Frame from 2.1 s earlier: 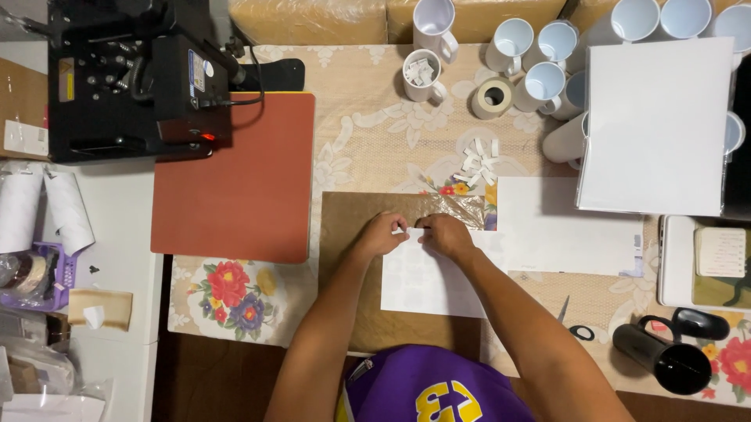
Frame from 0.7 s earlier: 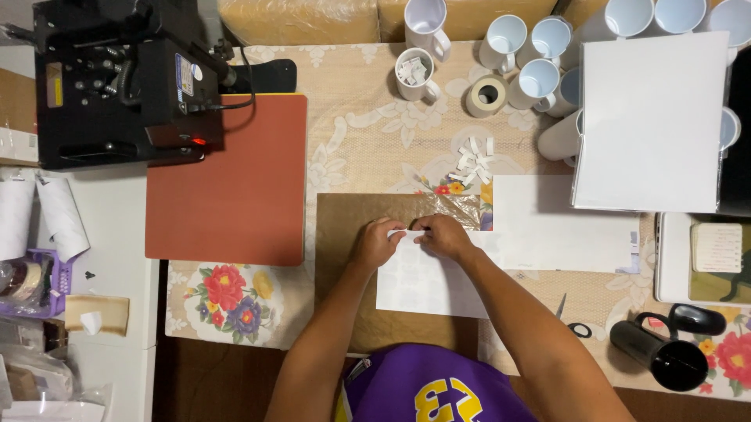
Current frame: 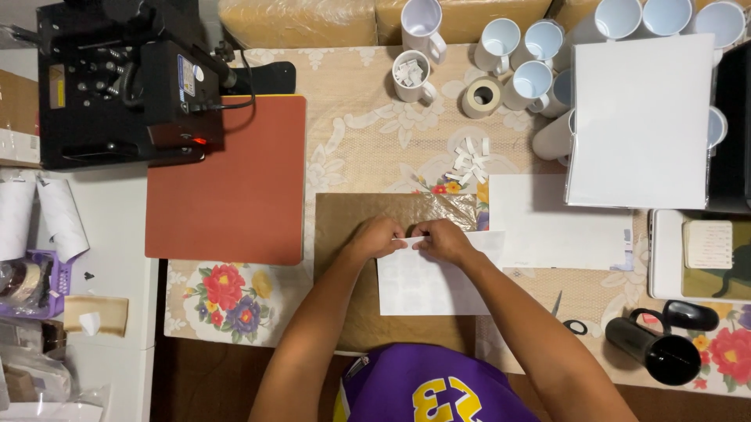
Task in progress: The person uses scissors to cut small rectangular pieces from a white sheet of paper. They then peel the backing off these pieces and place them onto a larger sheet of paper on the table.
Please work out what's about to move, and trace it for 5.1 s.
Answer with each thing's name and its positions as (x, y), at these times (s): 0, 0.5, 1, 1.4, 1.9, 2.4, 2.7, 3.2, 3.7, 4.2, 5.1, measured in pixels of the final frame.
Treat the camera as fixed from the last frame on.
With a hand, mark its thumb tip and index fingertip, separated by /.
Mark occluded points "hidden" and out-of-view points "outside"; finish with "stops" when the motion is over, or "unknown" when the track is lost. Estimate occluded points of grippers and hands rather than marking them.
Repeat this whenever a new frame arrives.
small white tape piece: hidden hidden hidden hidden (475, 176) (479, 205) (470, 231) (472, 236) (472, 235) (469, 231) (468, 242)
left hand: (404, 245)/(403, 242) (392, 241)/(388, 241) (391, 235)/(388, 239) (405, 230)/(397, 222) (435, 254)/(431, 249) (450, 224)/(453, 216) (464, 237)/(469, 234) (464, 242)/(470, 244) (467, 239)/(472, 243) (464, 232)/(464, 237) (464, 243)/(463, 249)
right hand: (411, 249)/(411, 239) (451, 238)/(452, 231) (460, 193)/(470, 183) (471, 182)/(472, 180) (471, 176)/(472, 177) (487, 207)/(492, 198) (480, 229)/(482, 222) (478, 241)/(473, 236) (471, 245)/(473, 235) (473, 238)/(475, 231) (471, 247)/(469, 242)

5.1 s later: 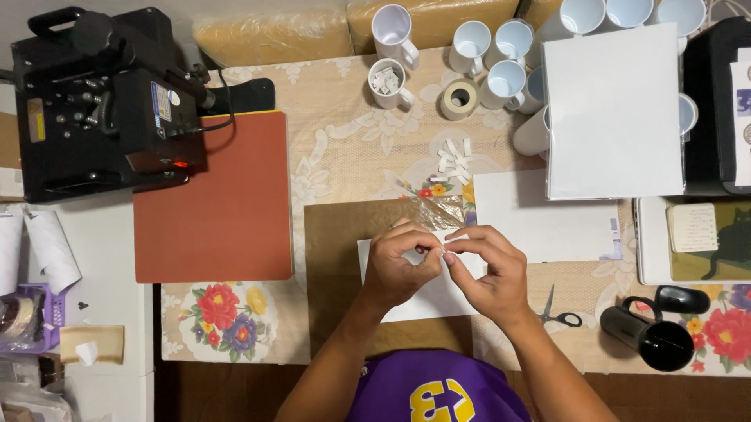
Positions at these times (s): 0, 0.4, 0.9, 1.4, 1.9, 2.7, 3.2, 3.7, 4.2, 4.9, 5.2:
small white tape piece: (444, 247) (477, 227) (476, 252) (462, 248) (422, 264) (376, 265) (380, 265) (379, 265) (379, 264) (378, 263) (403, 251)
left hand: (440, 248)/(440, 254) (424, 233)/(424, 235) (378, 95)/(382, 93) (375, 141)/(382, 135) (418, 267)/(417, 251) (387, 271)/(384, 259) (392, 274)/(385, 259) (392, 275)/(384, 259) (391, 274)/(384, 259) (391, 273)/(385, 260) (414, 262)/(409, 248)
right hand: (447, 252)/(445, 247) (493, 225)/(486, 225) (484, 251)/(481, 246) (467, 254)/(467, 244) (433, 275)/(428, 266) (409, 277)/(405, 235) (415, 270)/(414, 231) (449, 267)/(454, 226) (453, 265)/(463, 223) (443, 256)/(439, 237) (438, 248)/(433, 236)

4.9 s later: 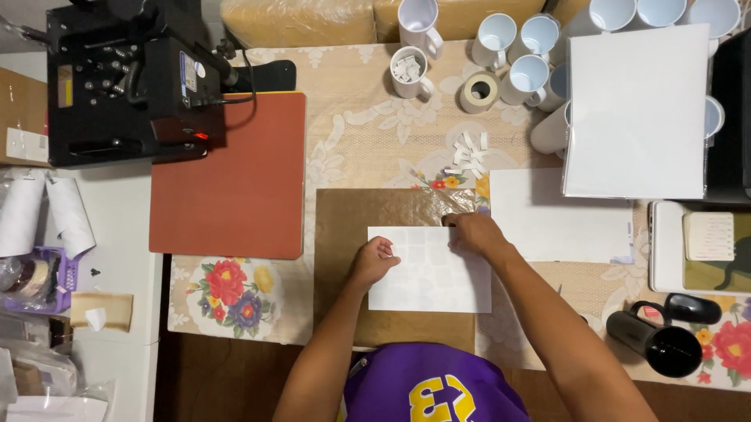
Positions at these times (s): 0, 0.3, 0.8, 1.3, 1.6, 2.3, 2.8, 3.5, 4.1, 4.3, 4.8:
small white tape piece: (385, 250) (411, 239) (446, 226) (451, 232) (450, 232) (451, 235) (454, 235) hidden hidden hidden hidden
left hand: (398, 260)/(392, 247) (421, 250)/(417, 237) (453, 235)/(455, 227) (455, 236)/(459, 229) (455, 238)/(458, 230) (457, 241)/(460, 232) (459, 238)/(460, 226) (459, 238)/(460, 237) stops
right hand: (450, 246)/(447, 228) (446, 237)/(442, 225) (465, 241)/(464, 228) (465, 243)/(464, 231) (466, 244)/(465, 233) (465, 246)/(468, 234) (466, 244)/(473, 234) (468, 245)/(478, 234) (470, 245)/(478, 233) (474, 244)/(480, 232) (478, 235)/(479, 230)

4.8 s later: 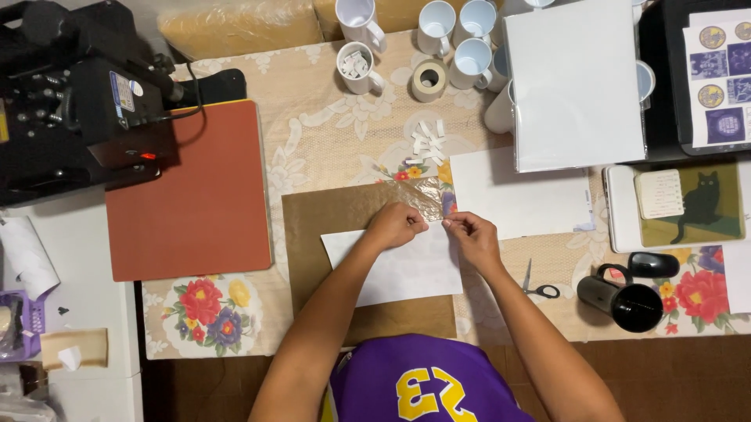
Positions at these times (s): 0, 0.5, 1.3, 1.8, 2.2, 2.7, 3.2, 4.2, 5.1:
white sheet with faint printed pattern: (394, 263) (430, 239) (413, 298) (370, 354) (364, 344) (370, 262) (407, 269) (402, 263) (402, 263)
left hand: (424, 226)/(425, 228) (405, 213)/(405, 209) (322, 263)/(320, 255) (294, 334)/(286, 340) (287, 280)/(292, 279) (298, 219)/(300, 220) (361, 283)/(347, 294) (372, 312)/(372, 318) (392, 307)/(398, 311)
right hand: (445, 223)/(445, 217) (472, 257)/(472, 239) (497, 284)/(490, 274) (467, 362)/(455, 346) (434, 367)/(441, 323) (443, 307)/(444, 271) (448, 245)/(443, 235) (412, 159)/(411, 162) (418, 295)/(399, 304)

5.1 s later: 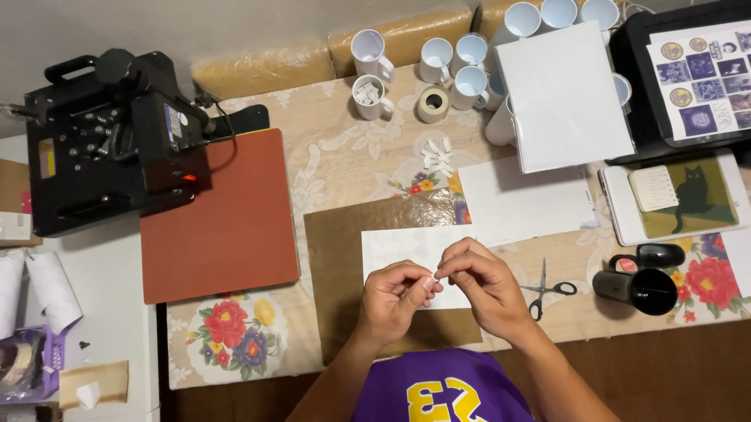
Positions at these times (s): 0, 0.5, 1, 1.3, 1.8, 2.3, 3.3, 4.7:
small white tape piece: (434, 277) (439, 286) (449, 278) (452, 271) (448, 279) (447, 292) (476, 252) (414, 250)
left hand: (430, 279)/(435, 285) (433, 287)/(440, 289) (443, 276)/(449, 279) (447, 275)/(451, 279) (443, 279)/(448, 283) (444, 284)/(445, 288) (356, 94)/(361, 96) (424, 262)/(421, 246)
right hand: (452, 266)/(437, 275) (460, 287)/(442, 286) (460, 286)/(452, 279) (454, 277)/(456, 271) (453, 286)/(454, 280) (447, 294)/(449, 284) (482, 254)/(476, 250) (460, 247)/(468, 218)

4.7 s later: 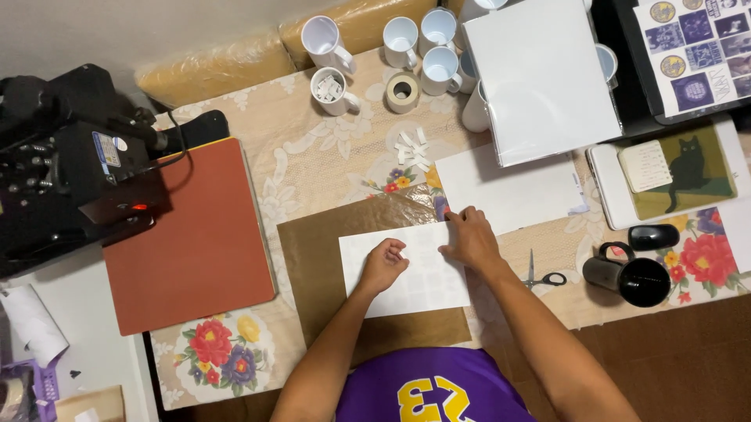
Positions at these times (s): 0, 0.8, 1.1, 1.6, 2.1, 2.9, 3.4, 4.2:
white sheet with faint printed pattern: (402, 270) (402, 270) (391, 279) (390, 277) (391, 279) (391, 279) (395, 293) (398, 277)
small white tape piece: (397, 252) (397, 245) (401, 234) (400, 232) (403, 228) hidden hidden hidden
left hand: (407, 263)/(404, 247) (408, 251)/(405, 238) (406, 238)/(407, 226) (405, 236)/(406, 223) (405, 234)/(405, 216) (406, 236)/(406, 233) (409, 252)/(407, 256) (409, 238)/(397, 226)
right hand: (441, 248)/(449, 216) (428, 238)/(424, 224) (417, 238)/(411, 227) (416, 239)/(409, 228) (416, 237)/(411, 226) (419, 240)/(414, 227) (422, 257)/(417, 232) (426, 232)/(426, 212)

